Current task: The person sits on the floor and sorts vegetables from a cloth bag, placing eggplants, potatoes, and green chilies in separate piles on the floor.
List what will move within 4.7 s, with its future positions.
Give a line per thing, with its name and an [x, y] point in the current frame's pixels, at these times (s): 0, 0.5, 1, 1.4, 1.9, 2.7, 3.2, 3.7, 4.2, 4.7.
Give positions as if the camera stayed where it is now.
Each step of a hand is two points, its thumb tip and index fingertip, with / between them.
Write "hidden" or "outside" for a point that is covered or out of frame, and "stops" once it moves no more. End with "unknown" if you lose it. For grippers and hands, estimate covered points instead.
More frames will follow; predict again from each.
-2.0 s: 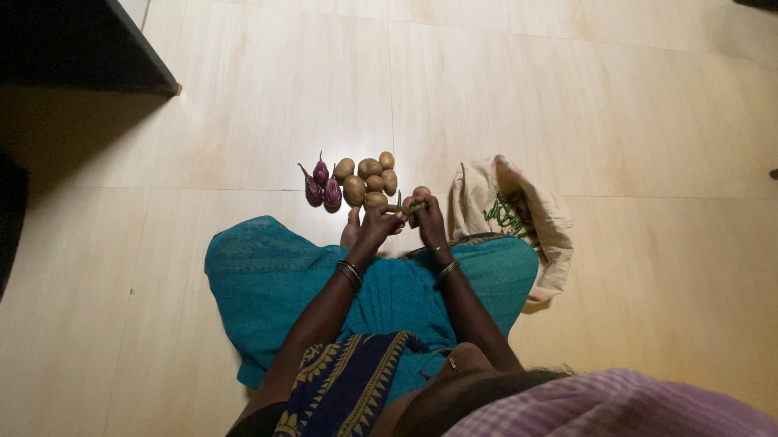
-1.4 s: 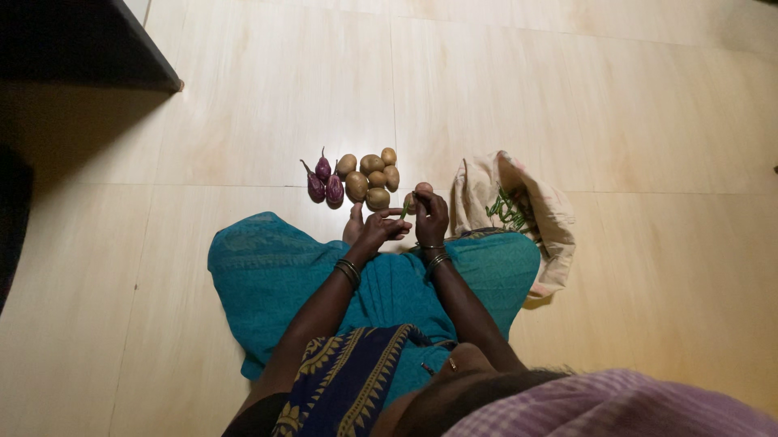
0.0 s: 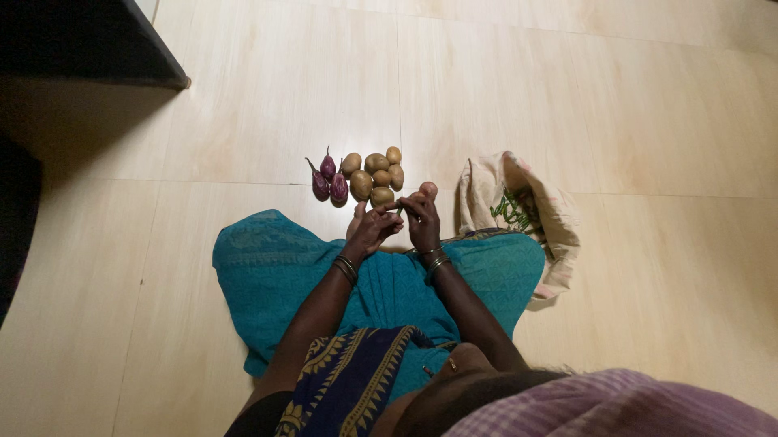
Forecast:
left hand: [394, 216]/[399, 205] [393, 213]/[395, 204] [394, 215]/[404, 210] [387, 209]/[390, 207] [379, 203]/[380, 202] [393, 211]/[392, 207] [404, 221]/[404, 218] [397, 217]/[398, 205] [389, 211]/[390, 198] [389, 213]/[395, 202]
right hand: [407, 208]/[403, 198] [407, 211]/[401, 201] [429, 196]/[429, 186] [399, 214]/[397, 204] [392, 217]/[390, 208] [410, 204]/[410, 199] [415, 202]/[417, 196] [409, 207]/[403, 197] [403, 215]/[393, 205] [405, 211]/[396, 199]

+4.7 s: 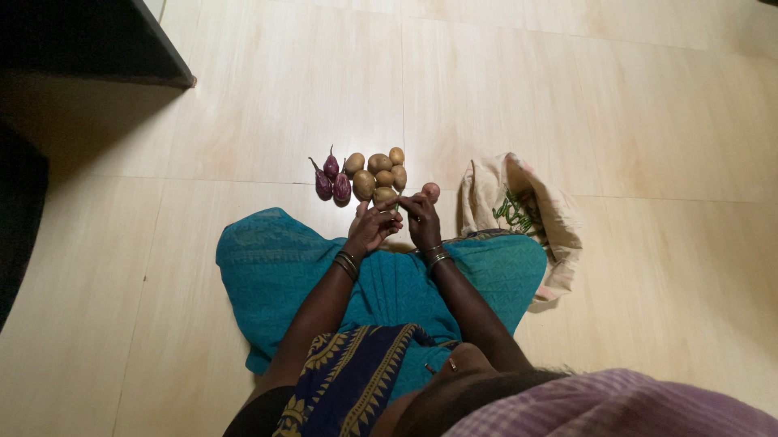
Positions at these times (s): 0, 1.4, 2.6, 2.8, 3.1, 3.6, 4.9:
green chili: [397, 204] [406, 206] [408, 207] [410, 214] [403, 207] [395, 210] [386, 203]
left hand: [393, 212]/[399, 201] [397, 211]/[410, 211] [402, 216]/[412, 218] [404, 218]/[410, 219] [395, 213]/[398, 210] [390, 209]/[389, 204] [385, 199]/[389, 195]
right hand: [409, 210]/[400, 198] [418, 205]/[413, 193] [425, 201]/[424, 187] [425, 195]/[421, 190] [423, 197]/[413, 198] [397, 216]/[397, 204] [402, 211]/[403, 214]

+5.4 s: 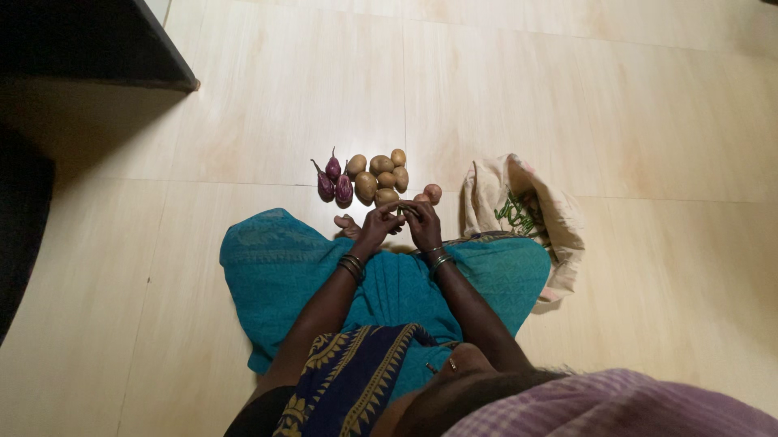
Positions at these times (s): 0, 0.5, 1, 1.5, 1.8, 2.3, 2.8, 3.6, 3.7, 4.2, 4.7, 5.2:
left hand: [403, 218]/[403, 203] [400, 218]/[396, 199] [399, 216]/[395, 197] [396, 214]/[393, 197] [401, 219]/[402, 205] [396, 214]/[400, 205] [394, 210]/[400, 200] [382, 202]/[387, 198] [387, 205]/[394, 201] [381, 200]/[385, 195] [378, 197]/[383, 194] [392, 205]/[398, 202]
right hand: [407, 212]/[405, 203] [403, 215]/[400, 205] [402, 215]/[399, 204] [401, 217]/[397, 206] [406, 211]/[404, 203] [402, 217]/[398, 208] [404, 218]/[398, 209] [402, 215]/[395, 207] [407, 214]/[398, 202] [403, 220]/[390, 209] [401, 224]/[387, 215] [403, 217]/[393, 205]

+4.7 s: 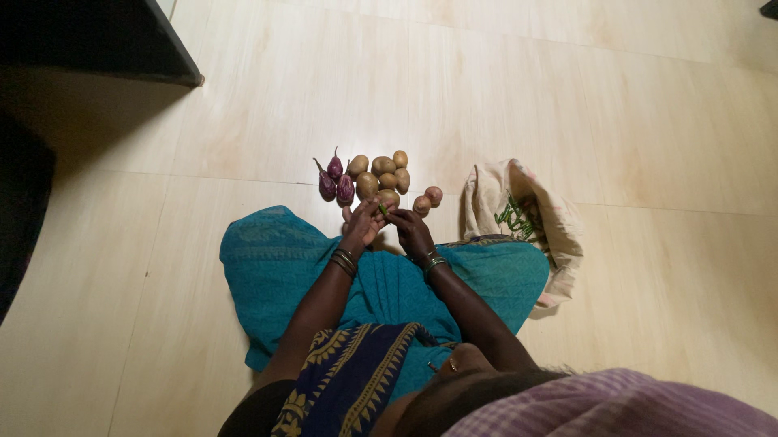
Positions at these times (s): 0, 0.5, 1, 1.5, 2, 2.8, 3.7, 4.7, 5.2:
green chili: [383, 210] [397, 219] [386, 207] [388, 206] [391, 209] [388, 206] [387, 202] [385, 204] [389, 208]
left hand: [377, 197]/[382, 194] [391, 206]/[396, 203] [379, 196]/[381, 195] [385, 199]/[386, 198] [390, 202]/[393, 201] [381, 198]/[385, 196] [377, 197]/[380, 194] [378, 195]/[381, 194] [387, 202]/[388, 200]

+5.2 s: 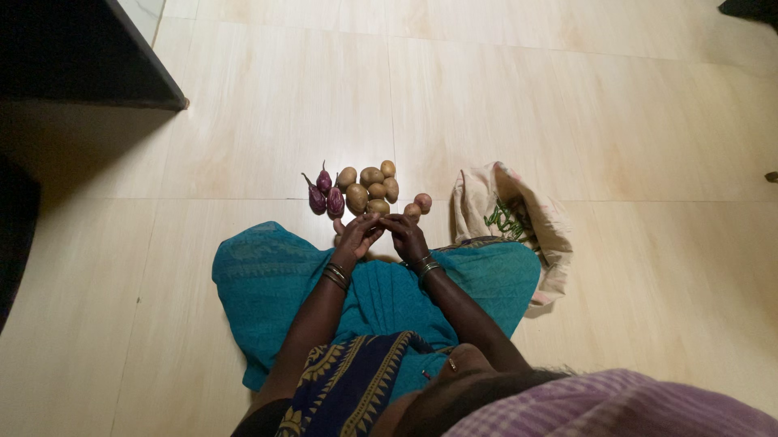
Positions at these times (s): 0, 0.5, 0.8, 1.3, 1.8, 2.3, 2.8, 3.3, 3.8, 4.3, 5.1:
green chili: [378, 221] [372, 218] [371, 218] [370, 219] [368, 219] [368, 208] [387, 218] [394, 222] [395, 219] [383, 221] [393, 227]
left hand: [376, 215]/[377, 213] [366, 206]/[368, 205] [374, 216]/[378, 216] [375, 219]/[381, 220] [362, 212]/[364, 211] [355, 209]/[356, 209] [383, 224]/[385, 219] [390, 232]/[391, 225] [383, 223]/[387, 219] [374, 217]/[375, 212] [391, 230]/[395, 230]
right hand: [394, 229]/[381, 219] [393, 230]/[380, 220] [391, 229]/[380, 220] [390, 230]/[378, 221] [387, 234]/[378, 225] [403, 220]/[397, 213] [390, 226]/[387, 218] [402, 218]/[399, 210] [395, 224]/[391, 210] [392, 224]/[388, 220] [401, 218]/[400, 215]

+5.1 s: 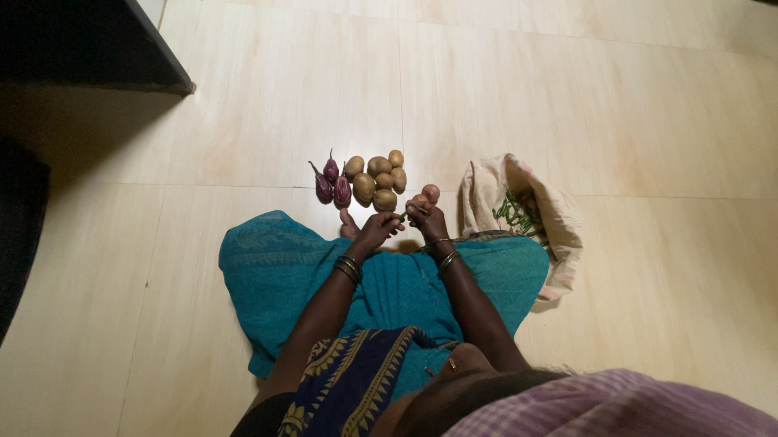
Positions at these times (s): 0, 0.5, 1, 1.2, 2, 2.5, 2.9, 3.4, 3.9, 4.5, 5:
green chili: [402, 217] [393, 217] [398, 210] [392, 218] [399, 217] [389, 206] [392, 215] [397, 209] [396, 214] [430, 168] [421, 165]
left hand: [400, 220]/[404, 220] [392, 217]/[394, 208] [394, 216]/[398, 211] [390, 215]/[395, 211] [397, 225]/[403, 209] [387, 217]/[390, 199] [387, 216]/[396, 200] [387, 213]/[399, 207] [387, 213]/[391, 209] [394, 219]/[394, 219] [395, 221]/[395, 222]
right hand: [411, 208]/[410, 205] [399, 218]/[393, 209] [409, 208]/[407, 199] [399, 219]/[393, 209] [406, 211]/[404, 203] [396, 217]/[392, 209] [399, 220]/[393, 210] [407, 210]/[405, 203] [399, 213]/[396, 209] [435, 159]/[439, 159] [438, 156]/[437, 154]

